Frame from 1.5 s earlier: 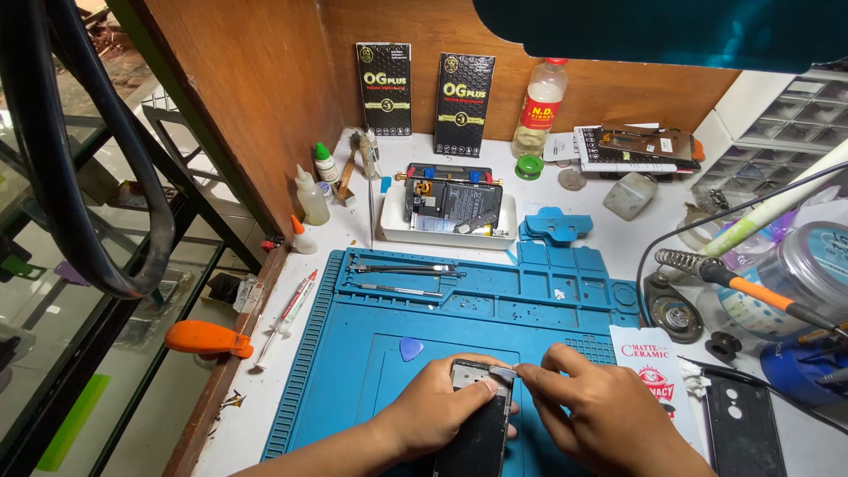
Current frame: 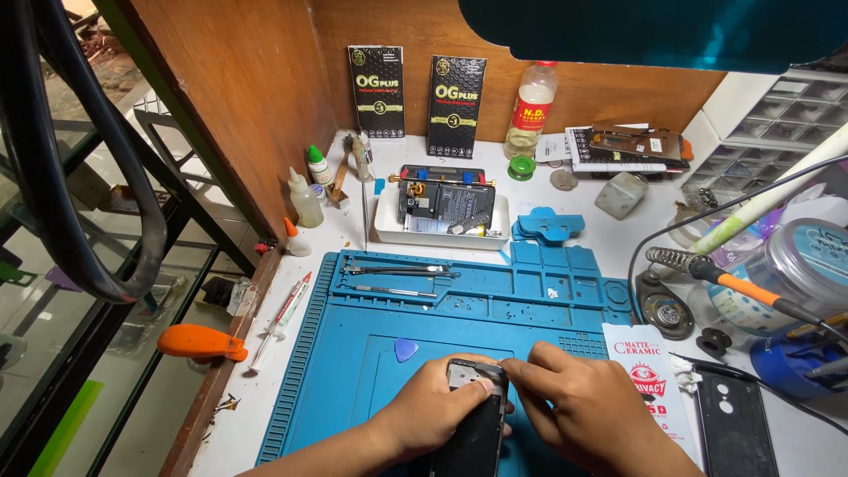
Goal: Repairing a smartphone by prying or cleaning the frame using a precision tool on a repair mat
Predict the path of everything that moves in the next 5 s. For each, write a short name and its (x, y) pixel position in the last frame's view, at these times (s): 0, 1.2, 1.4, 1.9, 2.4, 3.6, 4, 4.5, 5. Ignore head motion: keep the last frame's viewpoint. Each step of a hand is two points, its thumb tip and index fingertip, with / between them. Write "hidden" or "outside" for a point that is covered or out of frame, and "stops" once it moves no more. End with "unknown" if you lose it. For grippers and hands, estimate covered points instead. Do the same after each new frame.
right hand: (522, 387)/(503, 371) (548, 373)/(510, 365) (552, 372)/(512, 367) (549, 374)/(509, 369) (547, 368)/(508, 365) (539, 369)/(501, 365) (538, 369)/(500, 364) (549, 371)/(512, 363) (541, 370)/(502, 364)

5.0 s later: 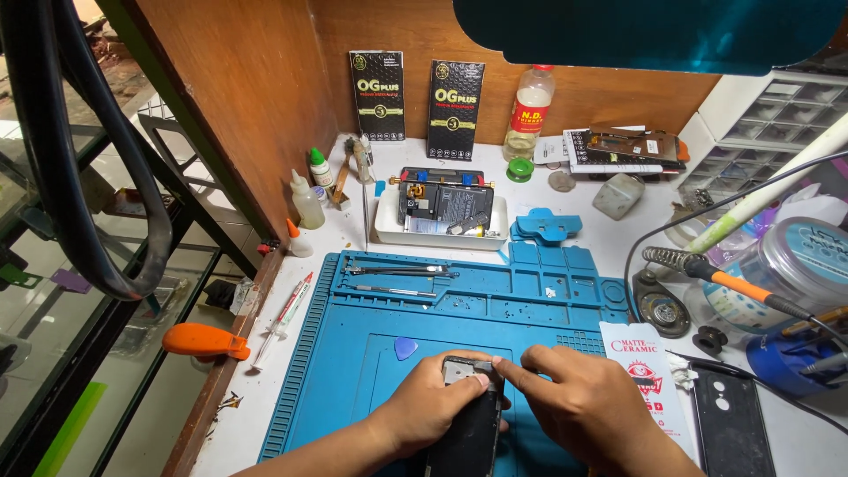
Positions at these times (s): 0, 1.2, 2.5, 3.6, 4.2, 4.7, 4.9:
precision scalpel knife: (492, 363) (491, 360) (479, 363) (481, 365) (483, 363) (475, 366) (471, 365)
left hand: (485, 376)/(500, 364) (481, 370)/(499, 361) (499, 370)/(511, 371) (499, 372)/(510, 382) (490, 372)/(503, 364) (502, 370)/(510, 380) (502, 374)/(516, 378)
right hand: (538, 368)/(500, 362) (535, 366)/(499, 358) (529, 370)/(490, 357) (527, 367)/(489, 360) (528, 365)/(494, 360) (517, 374)/(488, 361) (516, 375)/(484, 360)

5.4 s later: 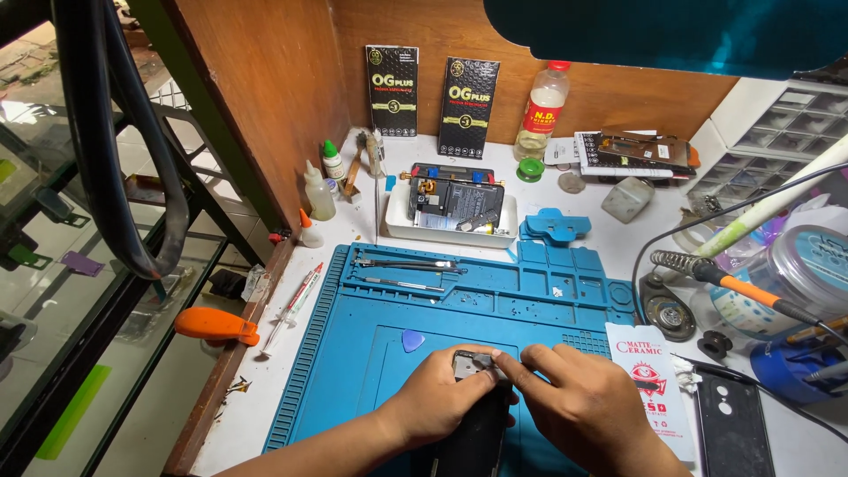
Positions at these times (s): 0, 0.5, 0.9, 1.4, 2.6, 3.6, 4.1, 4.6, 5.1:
black smartphone frame: (477, 416) (477, 417) (477, 415) (462, 402) (495, 387) (481, 392) stops
precision scalpel knife: (489, 358) (488, 359) (492, 357) (545, 327) (536, 360) (543, 376) (538, 374) (533, 375) (523, 374)
left hand: (504, 367)/(513, 363) (508, 366)/(518, 370) (504, 365)/(514, 361) (477, 344)/(497, 335) (477, 370)/(478, 359) (451, 364)/(446, 356) (442, 426)/(453, 361) (439, 422)/(449, 366) (437, 426)/(447, 367)
right hand: (531, 362)/(498, 354) (525, 366)/(500, 355) (534, 359)/(503, 353) (549, 347)/(532, 322) (537, 370)/(528, 368) (571, 396)/(550, 373) (572, 397)/(548, 372) (573, 396)/(543, 373) (564, 396)/(532, 371)

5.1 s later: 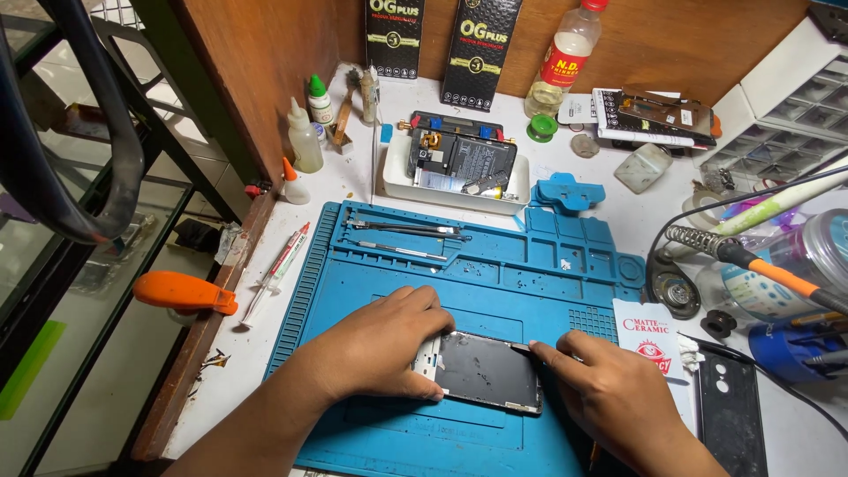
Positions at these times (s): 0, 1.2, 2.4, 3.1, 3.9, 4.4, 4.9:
precision scalpel knife: (523, 347) (504, 345) (470, 338) (475, 338) (513, 318) (521, 319) (523, 320)
left hand: (436, 404)/(447, 341) (435, 405)/(448, 341) (439, 407)/(448, 344) (458, 340)/(447, 336) (472, 351)/(462, 348) (462, 348)/(465, 350) (469, 344)/(460, 341)
right hand: (565, 371)/(533, 345) (537, 370)/(515, 345) (499, 358)/(477, 335) (519, 356)/(487, 338) (548, 342)/(528, 317) (558, 347)/(538, 320) (559, 348)/(539, 322)

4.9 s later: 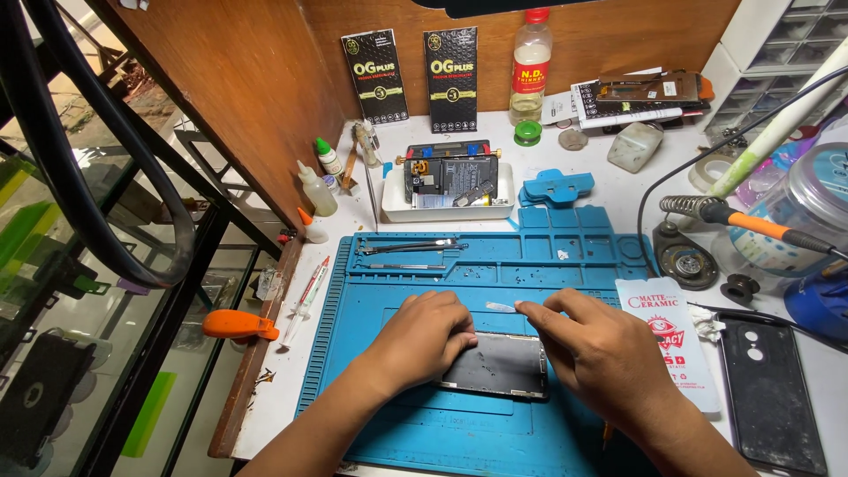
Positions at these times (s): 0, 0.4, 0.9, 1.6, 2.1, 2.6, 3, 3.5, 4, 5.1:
black smartphone frame: (492, 364) (487, 364) (487, 364) (484, 365) (480, 366) (482, 365) (479, 365) (475, 364) (469, 363) (465, 361)
precision scalpel knife: (506, 307) (508, 305) (500, 329) (492, 335) (473, 333) (473, 333) (466, 332) (461, 331) (454, 331) (453, 330)
left hand: (474, 340)/(465, 338) (461, 320)/(455, 325) (428, 330)/(428, 309) (432, 395)/(431, 336) stops
right hand: (546, 330)/(519, 307) (546, 326)/(521, 304) (535, 347)/(512, 325) (522, 358)/(503, 333) (493, 353)/(481, 334) (491, 348)/(484, 337) (482, 344)/(482, 341) (477, 346)/(478, 340) (469, 346)/(474, 341) (466, 345)/(472, 339)

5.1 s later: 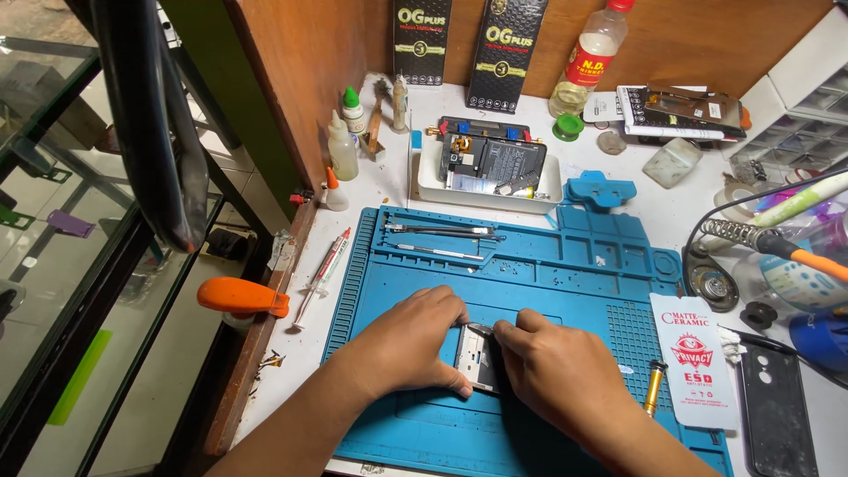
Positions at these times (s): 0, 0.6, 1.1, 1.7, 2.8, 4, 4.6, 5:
black smartphone frame: (486, 360) (484, 360) (488, 361) (488, 362) (485, 360) (483, 361) (500, 345) (513, 352)
precision scalpel knife: (486, 329) (483, 328) (486, 330) (486, 329) (479, 328) (477, 327) (492, 313) (514, 311)
left hand: (465, 402)/(461, 329) (464, 404)/(461, 329) (466, 405)/(461, 322) (466, 404)/(460, 329) (466, 405)/(460, 330) (468, 406)/(459, 327) (480, 359)/(479, 305) (463, 308)/(465, 307)
right hand: (502, 347)/(505, 341) (501, 347)/(503, 343) (505, 351)/(502, 343) (506, 347)/(505, 343) (502, 342)/(505, 342) (495, 341)/(496, 342) (518, 340)/(502, 316) (533, 331)/(525, 305)

